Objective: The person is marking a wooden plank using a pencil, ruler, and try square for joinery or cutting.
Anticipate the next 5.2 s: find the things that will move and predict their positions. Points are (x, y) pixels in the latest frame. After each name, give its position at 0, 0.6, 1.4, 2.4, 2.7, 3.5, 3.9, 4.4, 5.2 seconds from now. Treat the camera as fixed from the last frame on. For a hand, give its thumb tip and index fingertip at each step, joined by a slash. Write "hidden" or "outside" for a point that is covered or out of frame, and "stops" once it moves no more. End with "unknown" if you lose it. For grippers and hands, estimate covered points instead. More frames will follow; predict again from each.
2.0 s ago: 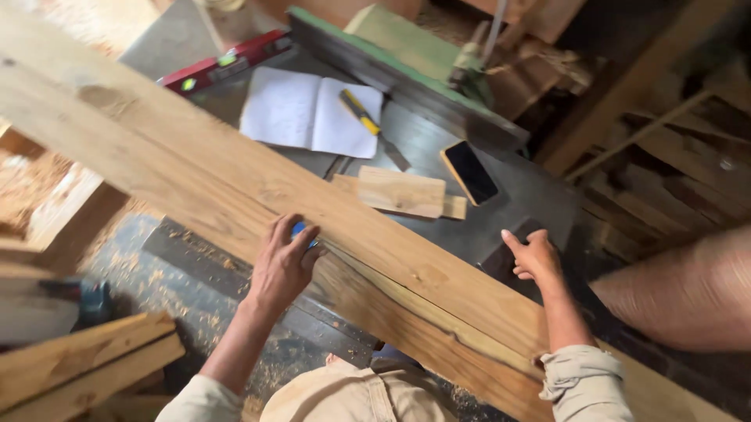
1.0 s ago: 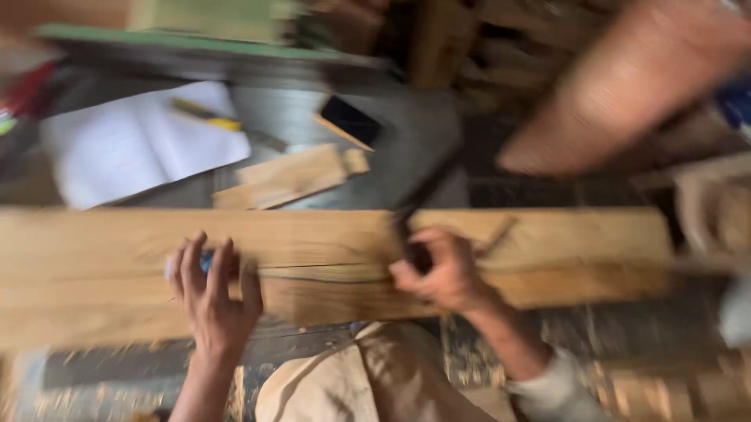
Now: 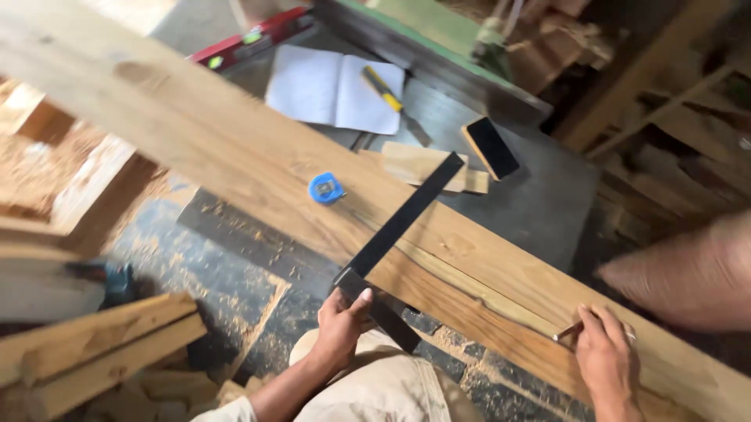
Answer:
black metal try square: (387, 234) (329, 239) (31, 109) outside outside outside outside outside outside
slim brown marking pen: (570, 331) (439, 321) (155, 238) (1, 91) outside outside outside outside outside
left hand: (367, 289)/(369, 285) (341, 282)/(345, 277) (184, 169)/(192, 169) (67, 116)/(56, 74) (76, 98)/(89, 72) (52, 103)/(66, 84) outside outside outside
right hand: (587, 327)/(581, 305) (447, 317)/(456, 311) (222, 215)/(232, 220) (99, 127)/(98, 111) (86, 114)/(86, 88) outside (1, 81)/outside outside outside

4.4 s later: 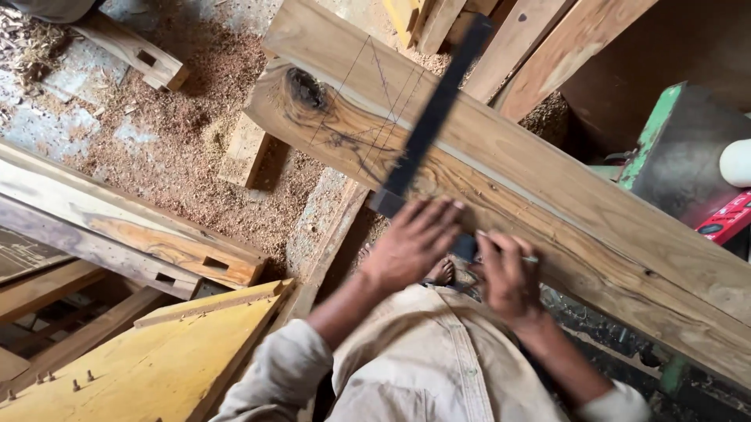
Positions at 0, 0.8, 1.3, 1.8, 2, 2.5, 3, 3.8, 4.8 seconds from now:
black metal try square: (422, 135) (422, 149) (424, 148) (429, 140) (428, 136) (429, 137) (431, 136) (432, 139) (449, 166)
slim brown marking pen: (506, 284) (475, 299) (574, 285) (429, 165) (421, 161) (422, 160) (419, 162) (422, 175) (523, 301)
left hand: (441, 251)/(460, 221) (444, 269)/(463, 238) (449, 265)/(464, 238) (455, 263)/(466, 239) (457, 261)/(466, 240) (458, 261)/(465, 241) (459, 261)/(469, 243) (459, 262)/(467, 243) (476, 285)/(492, 251)
right hand: (468, 262)/(480, 234) (475, 272)/(482, 246) (522, 256)/(517, 235) (397, 181)/(404, 181) (388, 178)/(396, 178) (389, 178)/(397, 178) (390, 179)/(399, 184) (389, 170)/(403, 175) (500, 283)/(512, 281)

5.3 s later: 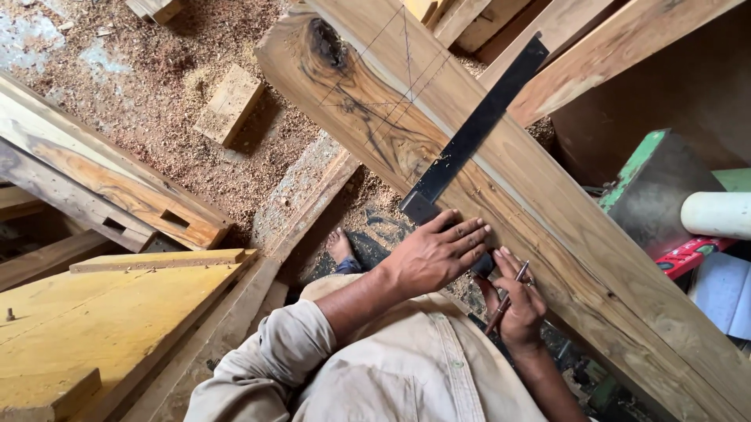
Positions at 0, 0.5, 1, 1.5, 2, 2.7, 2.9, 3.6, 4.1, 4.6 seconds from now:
black metal try square: (461, 148) (462, 150) (469, 139) (468, 145) (469, 135) (474, 163) (476, 164) (479, 163) (484, 153) (485, 156)
slim brown marking pen: (507, 299) (545, 243) (466, 158) (429, 186) (499, 165) (520, 309) (521, 311) (552, 253) (479, 169) (472, 179)
left hand: (463, 266)/(484, 244) (467, 263)/(485, 243) (468, 263)/(481, 247) (465, 265)/(474, 255) (467, 260)/(482, 244) (475, 279)/(498, 256) (477, 279)/(499, 255) (480, 277)/(499, 257) (482, 274)/(495, 258) (479, 280)/(499, 261)
right hand: (477, 278)/(498, 280) (515, 226)/(506, 205) (429, 169)/(432, 171) (416, 175)/(425, 173) (461, 167)/(459, 162) (491, 289)/(509, 290) (492, 290)/(510, 293) (515, 228)/(509, 209) (444, 182)/(449, 184) (436, 191)/(443, 189)

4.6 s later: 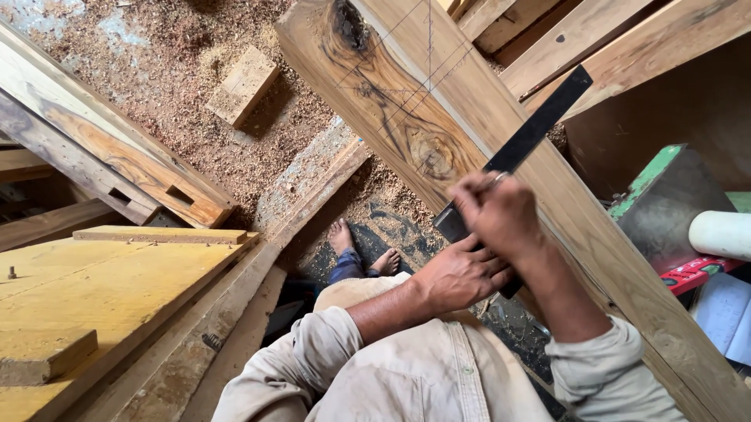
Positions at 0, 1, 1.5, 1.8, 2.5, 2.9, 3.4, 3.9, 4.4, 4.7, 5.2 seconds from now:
black metal try square: (502, 163) (493, 172) (501, 184) (504, 179) (500, 176) (501, 175) (510, 166) (511, 173) (505, 180) (505, 184) (516, 188)
slim brown marking pen: (488, 185) (521, 249) (525, 337) (532, 330) (531, 330) (557, 257) (494, 186) (499, 198) (469, 242) (545, 307) (543, 341)
left hand: (486, 286)/(507, 269) (483, 287)/(500, 272) (489, 299)/(512, 278) (489, 296)/(514, 274) (490, 293)/(512, 272) (492, 291)/(511, 274) (492, 293)/(507, 277) (491, 297)/(510, 281) (486, 301)/(501, 294) (497, 298)/(521, 279) (500, 307)/(527, 284)
right hand: (451, 193)/(458, 192) (495, 220)/(496, 208) (509, 307)/(524, 312) (512, 305)/(525, 311) (514, 305)/(525, 304) (518, 235)/(513, 222) (460, 195)/(465, 196) (460, 199)/(470, 199) (447, 233)/(456, 226) (524, 286)/(532, 278) (520, 315)/(536, 320)

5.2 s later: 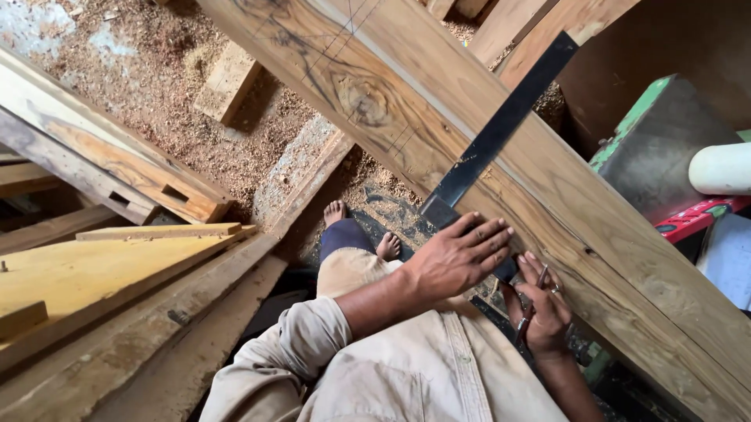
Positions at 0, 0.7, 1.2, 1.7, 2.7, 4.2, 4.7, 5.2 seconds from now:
black metal try square: (483, 149) (474, 145) (472, 147) (481, 130) (470, 144) (476, 147) (484, 141) (485, 139)
slim brown marking pen: (530, 305) (527, 302) (561, 264) (468, 149) (516, 202) (526, 185) (450, 180) (486, 173)
right hand: (505, 281)/(521, 284) (501, 280)/(515, 284) (538, 233)/(535, 205) (436, 165)/(443, 169) (483, 187)/(479, 180) (481, 188)/(475, 186) (428, 177)/(439, 174) (452, 180)/(449, 167)

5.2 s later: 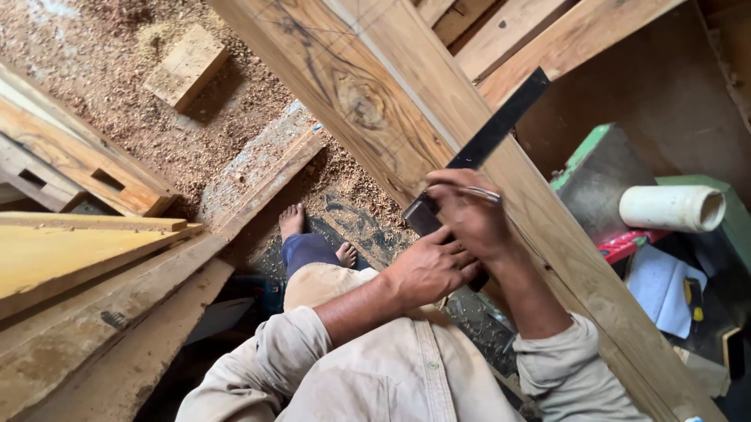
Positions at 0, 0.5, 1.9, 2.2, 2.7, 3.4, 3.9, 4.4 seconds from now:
black metal try square: (468, 159) (484, 189) (485, 171) (489, 168) (480, 178) (481, 188) stops
slim brown marking pen: (471, 191) (513, 330) (475, 191) (482, 183) (456, 205) (507, 330) (506, 330) (552, 311)
left hand: (458, 278)/(469, 268) (474, 305)/(500, 277) (476, 291)/(488, 275) (477, 290)/(492, 272) (467, 293)/(474, 284) (475, 303)/(497, 276) stops
right hand: (438, 193)/(437, 180) (490, 307)/(507, 311) (445, 200)/(447, 202) (454, 183)/(460, 188) (429, 214)/(438, 213) (490, 303)/(501, 306) (488, 305)/(501, 307) (531, 279)/(528, 257)

